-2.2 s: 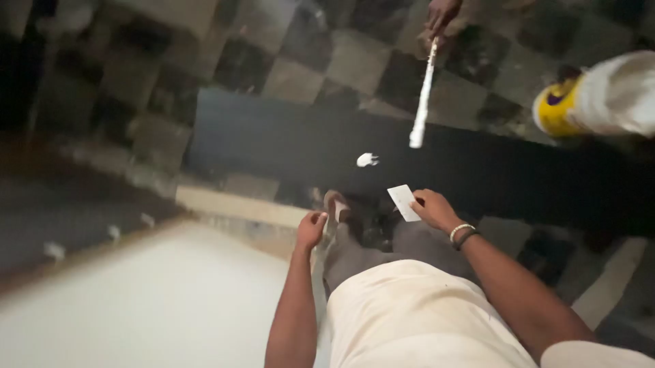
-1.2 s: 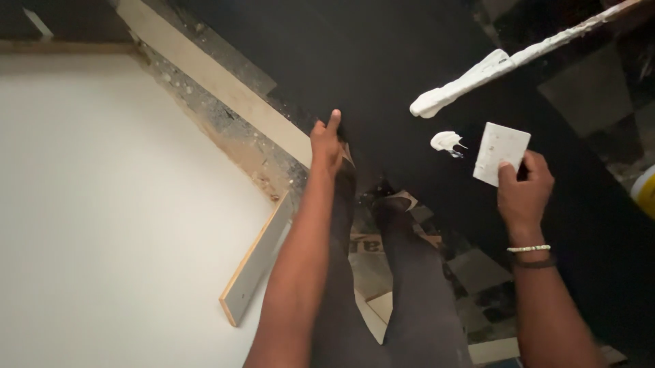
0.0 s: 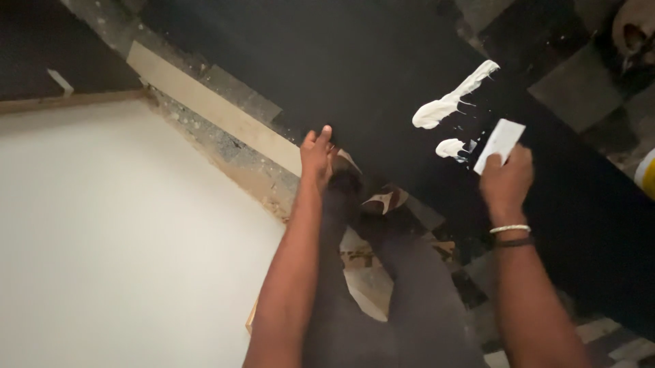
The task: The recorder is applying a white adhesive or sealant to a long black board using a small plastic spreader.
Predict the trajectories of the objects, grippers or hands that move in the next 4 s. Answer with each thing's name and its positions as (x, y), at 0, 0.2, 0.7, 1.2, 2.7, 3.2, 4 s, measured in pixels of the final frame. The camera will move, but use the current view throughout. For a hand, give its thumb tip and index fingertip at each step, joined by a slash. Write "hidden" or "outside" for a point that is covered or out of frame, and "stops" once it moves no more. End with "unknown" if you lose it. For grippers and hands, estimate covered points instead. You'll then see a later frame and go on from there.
small white plastic spreader: (499, 146) (498, 144) (421, 82) outside outside outside (203, 18)
left hand: (328, 129)/(324, 135) (300, 107)/(303, 107) (247, 60)/(258, 56) (211, 39)/(235, 39) (270, 78)/(275, 84) (262, 73)/(263, 71) (235, 74)/(257, 64)
right hand: (497, 157)/(500, 154) (494, 150)/(500, 147) (415, 89)/(422, 90) outside outside outside (226, 34)/(200, 1)

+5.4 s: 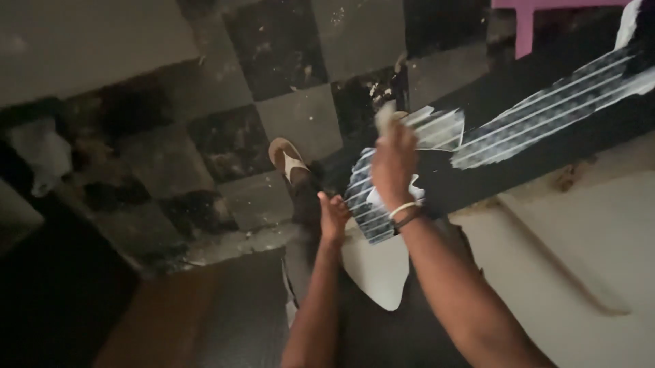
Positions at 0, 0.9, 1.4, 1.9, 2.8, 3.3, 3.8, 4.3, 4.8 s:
small white plastic spreader: (386, 119) (347, 147) (325, 161) (424, 149) (428, 148) (416, 172) (337, 262) (407, 170) (401, 192)
left hand: (319, 196)/(340, 201) (309, 190)/(343, 198) (301, 198)/(331, 186) (314, 210)/(346, 196) (338, 245)/(368, 222) (344, 252)/(363, 224) (351, 269)/(351, 232) (350, 264)/(364, 225) (341, 272)/(356, 235)
right hand: (387, 143)/(401, 122) (344, 176)/(354, 164) (320, 184)/(330, 156) (418, 170)/(424, 143) (420, 166)/(425, 151) (419, 184)/(414, 169) (349, 280)/(337, 256) (413, 173)/(418, 171) (411, 200)/(405, 191)

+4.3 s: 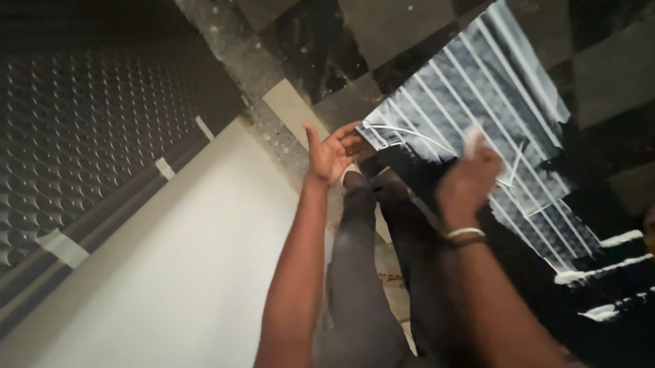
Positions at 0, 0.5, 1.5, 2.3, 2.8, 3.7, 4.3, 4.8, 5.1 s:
small white plastic spreader: (473, 141) (482, 141) (402, 136) (605, 317) (612, 276) (427, 177) (457, 157) (575, 248) (574, 183)
left hand: (302, 125)/(360, 123) (286, 117)/(351, 116) (313, 145)/(371, 137) (385, 190)/(413, 178) (358, 188)/(390, 173) (335, 151)/(386, 152) (344, 156)/(390, 153) (326, 114)/(328, 107) (474, 24)/(437, 47)
right hand: (476, 149)/(475, 153) (474, 157)/(486, 144) (414, 158)/(406, 133) (596, 323)/(608, 320) (601, 280)/(608, 276) (442, 189)/(429, 170) (469, 178)/(458, 158) (558, 258)/(564, 240) (549, 186)/(571, 188)

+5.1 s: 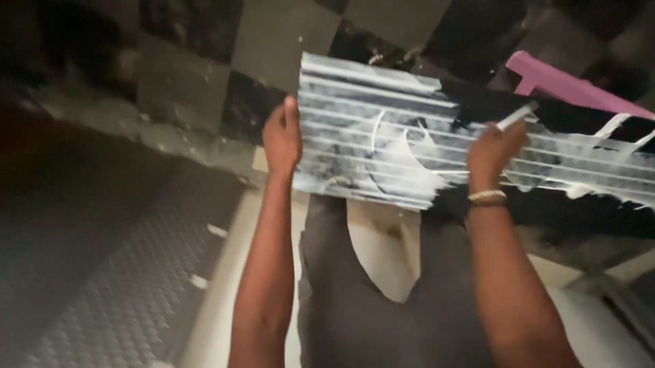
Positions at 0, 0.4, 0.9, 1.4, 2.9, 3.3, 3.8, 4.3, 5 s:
small white plastic spreader: (515, 118) (484, 113) (382, 39) (571, 192) (621, 198) (436, 182) (421, 176) (423, 171) (440, 184)
left hand: (293, 108)/(296, 120) (274, 90)/(288, 94) (264, 99)/(281, 104) (280, 95)/(287, 101) (241, 183)/(242, 184) (275, 200)/(307, 186) (283, 215)/(313, 188) (320, 210)/(342, 188) (350, 214)/(367, 186)
right hand: (492, 133)/(516, 122) (464, 105)/(485, 95) (377, 62)/(400, 51) (565, 165)/(592, 161) (601, 209)/(624, 197) (444, 202)/(451, 180) (433, 193)/(418, 174) (434, 190)/(417, 175) (458, 196)/(443, 182)

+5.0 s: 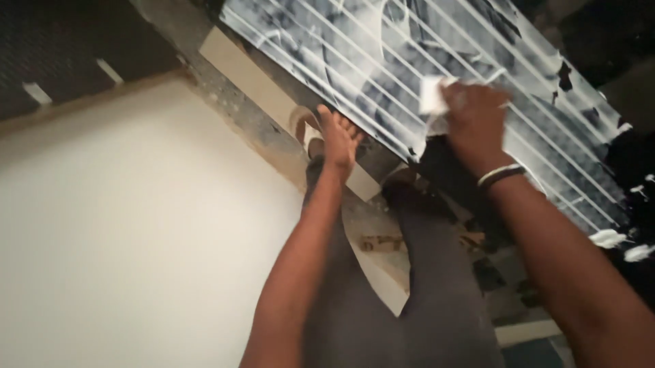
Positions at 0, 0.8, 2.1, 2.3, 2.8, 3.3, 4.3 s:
small white plastic spreader: (438, 96) (447, 204) (494, 244) (506, 183) (516, 260) (531, 183) (564, 286)
left hand: (319, 111)/(347, 103) (349, 135)/(381, 120) (402, 180)/(413, 158) (415, 182)/(423, 162) (419, 182)/(433, 166) (423, 180)/(434, 163) (458, 201)/(467, 199)
right hand: (451, 119)/(443, 93) (460, 220)/(438, 193) (509, 247)/(486, 230) (537, 192)/(515, 179) (536, 265)/(507, 249) (544, 198)/(529, 184) (579, 291)/(563, 275)

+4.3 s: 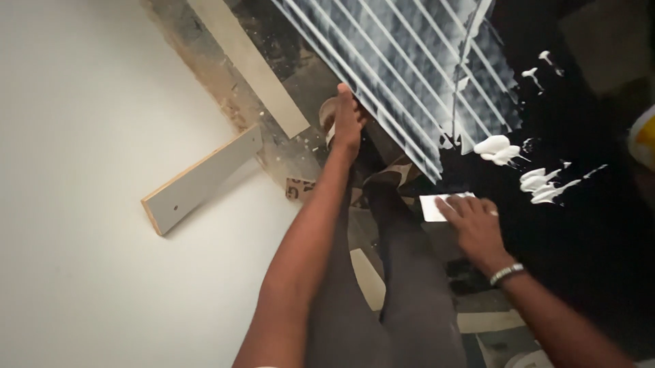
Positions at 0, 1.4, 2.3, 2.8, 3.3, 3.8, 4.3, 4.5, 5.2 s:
small white plastic spreader: (443, 208) outside outside outside outside outside outside outside outside
left hand: (340, 89)/(357, 98) (297, 77)/(337, 71) (312, 82)/(346, 74) (312, 68)/(339, 65) (318, 66)/(339, 58) (312, 66)/(330, 57) (303, 62)/(322, 54) (295, 54)/(317, 42) (324, 96)/(353, 82)
right hand: (458, 215)/(443, 193) outside outside outside unknown

